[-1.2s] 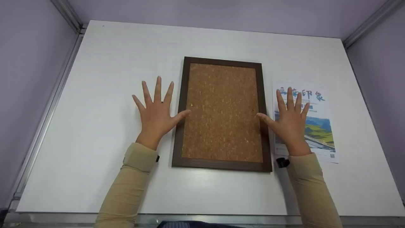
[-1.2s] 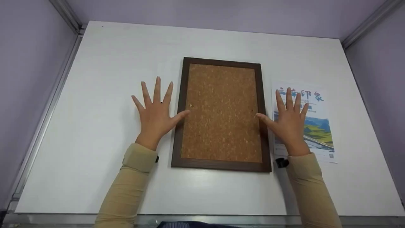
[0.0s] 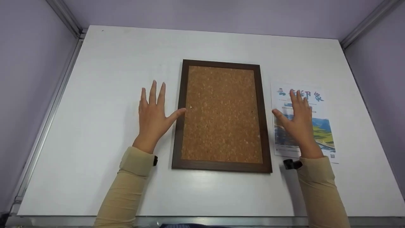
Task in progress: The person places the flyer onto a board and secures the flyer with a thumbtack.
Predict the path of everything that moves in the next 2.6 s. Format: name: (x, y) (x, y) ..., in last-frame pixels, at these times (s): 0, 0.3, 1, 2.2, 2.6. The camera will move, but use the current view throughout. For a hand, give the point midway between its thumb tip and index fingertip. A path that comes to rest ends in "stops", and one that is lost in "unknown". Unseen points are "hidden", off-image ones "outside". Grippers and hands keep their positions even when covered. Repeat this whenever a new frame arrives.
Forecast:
left hand: (176, 96) (175, 97) (179, 105) (183, 115) unknown
right hand: (281, 100) (293, 99) (321, 105) (324, 123) unknown

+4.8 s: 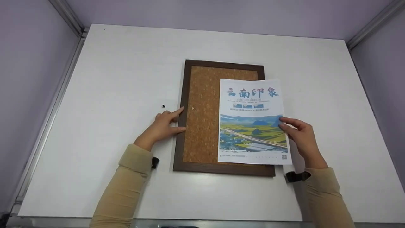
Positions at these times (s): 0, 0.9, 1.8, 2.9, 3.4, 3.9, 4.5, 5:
small black thumbtack: (163, 106) (163, 106) (163, 106) (163, 106) (163, 106) (163, 106) (189, 107) (208, 100)
left hand: (186, 117) (203, 119) (210, 117) (212, 118) (200, 110) (189, 106) (190, 108) (210, 100)

